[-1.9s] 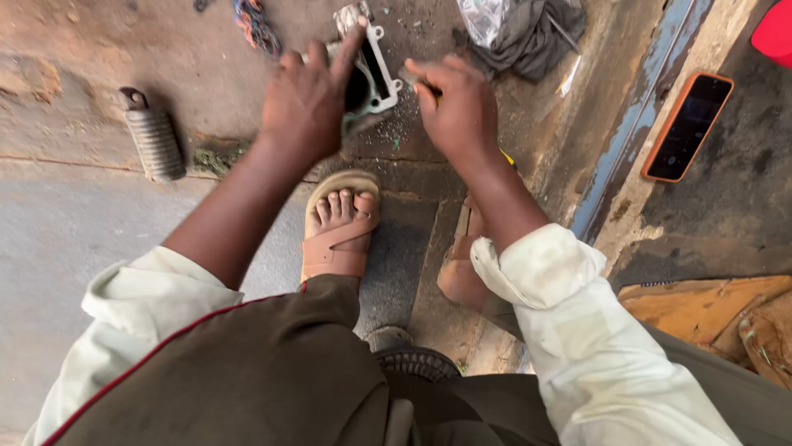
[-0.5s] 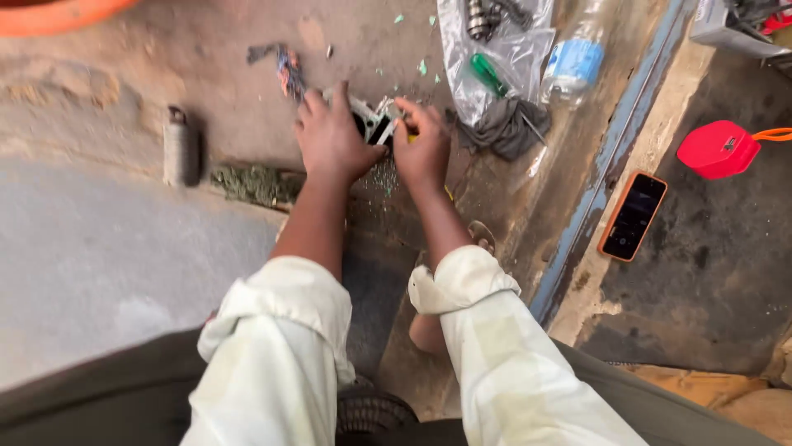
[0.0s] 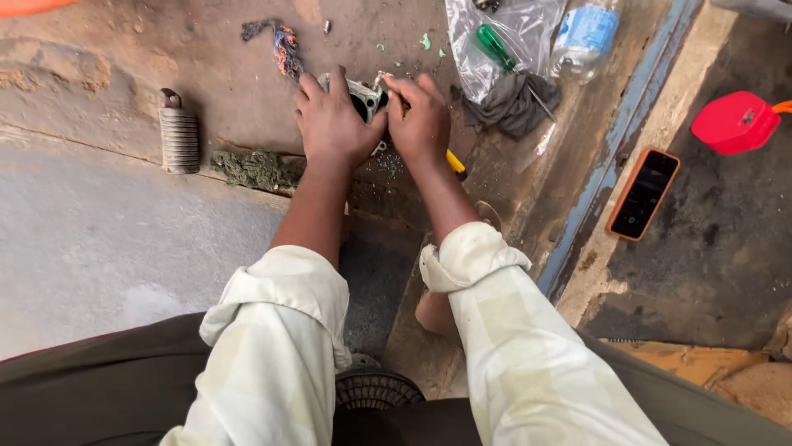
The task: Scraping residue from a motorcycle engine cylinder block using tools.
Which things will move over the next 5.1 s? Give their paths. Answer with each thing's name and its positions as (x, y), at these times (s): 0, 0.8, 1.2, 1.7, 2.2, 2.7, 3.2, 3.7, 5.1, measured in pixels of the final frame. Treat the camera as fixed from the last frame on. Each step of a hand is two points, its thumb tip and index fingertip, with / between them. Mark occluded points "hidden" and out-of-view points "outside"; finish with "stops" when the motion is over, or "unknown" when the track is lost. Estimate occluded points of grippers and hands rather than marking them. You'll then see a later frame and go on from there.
metal engine cylinder block: (365, 109) (371, 116) (372, 118) stops
left hand: (381, 113)/(336, 68) (341, 76)/(333, 69) (341, 78)/(332, 69) (341, 77)/(332, 70) (341, 79)/(331, 72) (345, 77)/(336, 72) (344, 76)/(333, 68) (342, 78)/(331, 72) (348, 82)/(335, 75)
right hand: (393, 93)/(388, 75) (398, 88)/(405, 96) (395, 91)/(401, 103) (398, 91)/(402, 93) (397, 89)/(406, 100) (387, 98)/(392, 97) (399, 88)/(410, 97) (389, 99)/(396, 108) (398, 101)/(406, 109)

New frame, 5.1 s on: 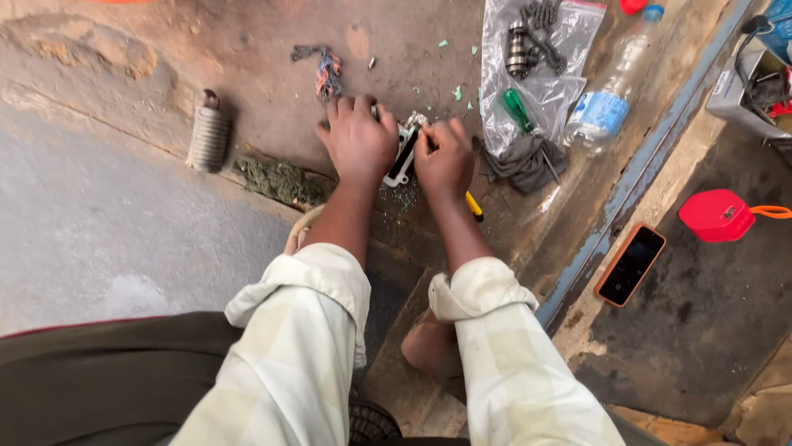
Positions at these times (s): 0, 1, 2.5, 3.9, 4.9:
right hand: (423, 134)/(430, 142) (425, 124)/(433, 135) (416, 124)/(417, 123) (420, 126)/(424, 125) (425, 119)/(430, 115)

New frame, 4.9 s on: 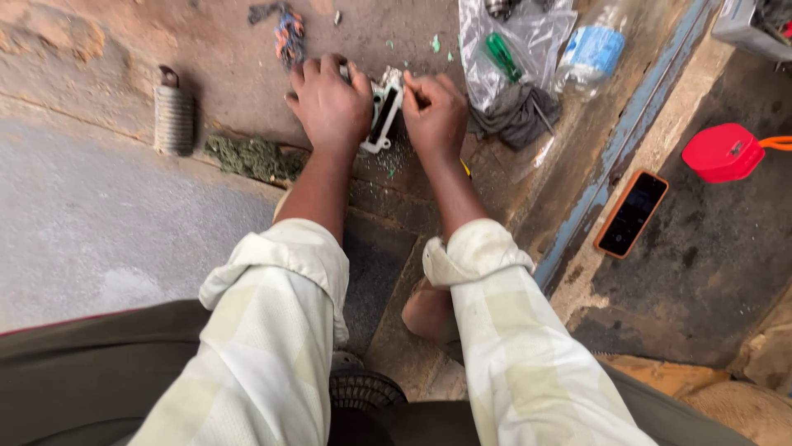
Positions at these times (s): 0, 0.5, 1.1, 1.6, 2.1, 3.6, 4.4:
right hand: (407, 87)/(411, 82) (397, 101)/(394, 87) (401, 94)/(398, 83) (403, 97)/(402, 86) (398, 105)/(395, 93) (399, 95)/(398, 82) (402, 104)/(401, 93)

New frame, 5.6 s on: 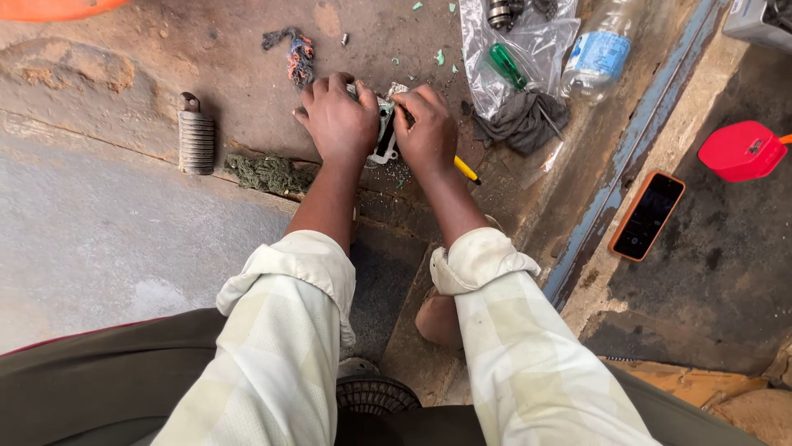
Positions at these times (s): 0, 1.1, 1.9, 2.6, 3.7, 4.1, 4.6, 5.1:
yellow utility knife: (464, 167) (464, 159) (465, 176) (461, 178) (461, 184) (460, 184) (464, 176) (458, 181)

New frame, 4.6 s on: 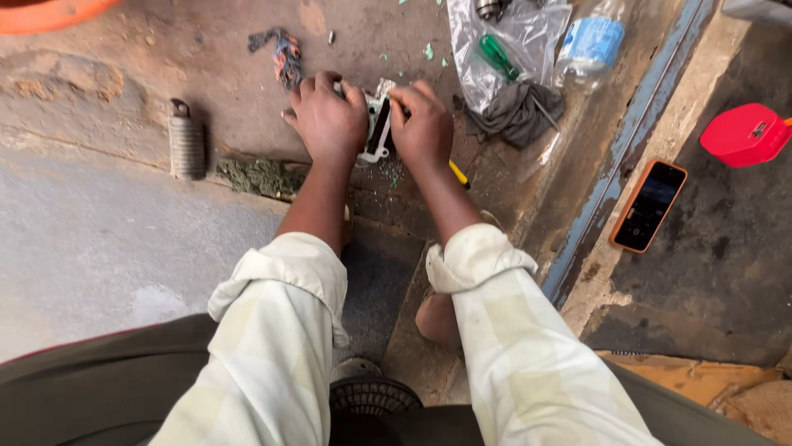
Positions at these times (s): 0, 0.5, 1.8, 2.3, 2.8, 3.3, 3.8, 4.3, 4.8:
yellow utility knife: (457, 172) (451, 178) (457, 162) (457, 179) (452, 153) (482, 138) (468, 118) (477, 86) (474, 164)
left hand: (347, 87)/(334, 80) (348, 83)/(334, 76) (347, 82)/(335, 77) (350, 92)/(337, 83) (339, 72)/(329, 66) (345, 88)/(332, 81) stops
right hand: (395, 103)/(394, 92) (389, 110)/(387, 99) (389, 99)/(387, 93) (394, 110)/(394, 103) (384, 84)/(382, 77) (406, 75)/(404, 63) (381, 87)/(376, 82) (387, 79)/(378, 87) (393, 95)/(393, 82)

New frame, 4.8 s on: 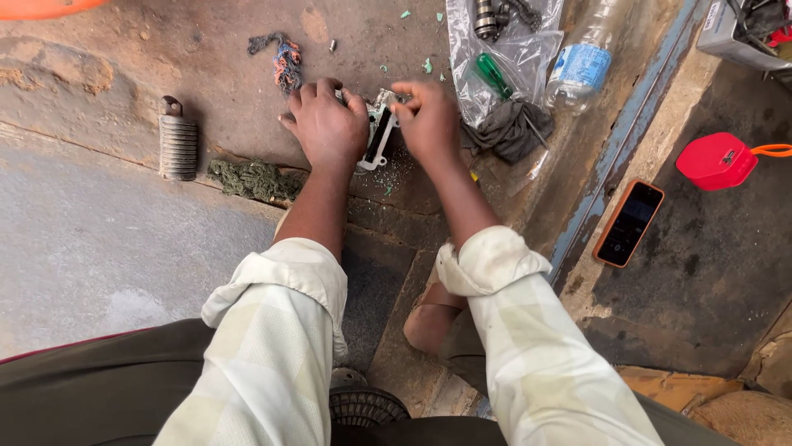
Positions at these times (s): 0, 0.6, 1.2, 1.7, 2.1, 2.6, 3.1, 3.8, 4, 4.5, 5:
metal engine cylinder block: (374, 129) (373, 131) (369, 131) (366, 130) (363, 130) (363, 125) (362, 127) (362, 126) (360, 129) (362, 129) (358, 124)
yellow utility knife: (473, 175) (438, 208) (436, 187) (466, 166) (473, 153) (432, 188) (393, 176) (394, 200) (410, 198) (452, 191) (389, 193)
left hand: (347, 96)/(334, 87) (348, 97)/(335, 88) (342, 94)/(330, 88) (340, 96)/(330, 86) (336, 95)/(327, 87) (337, 88)/(328, 80) (339, 90)/(329, 84) (336, 88)/(328, 81) (338, 94)/(328, 85) (338, 93)/(327, 85) (334, 86)/(324, 79)
right hand: (397, 104)/(397, 91) (402, 112)/(402, 105) (421, 107)/(423, 109) (413, 106)/(414, 96) (409, 102)/(409, 91) (395, 108)/(400, 109) (400, 111)/(402, 112) (401, 116)/(404, 119) (407, 112)/(410, 116) (403, 117)/(410, 117) (389, 139)/(391, 136)

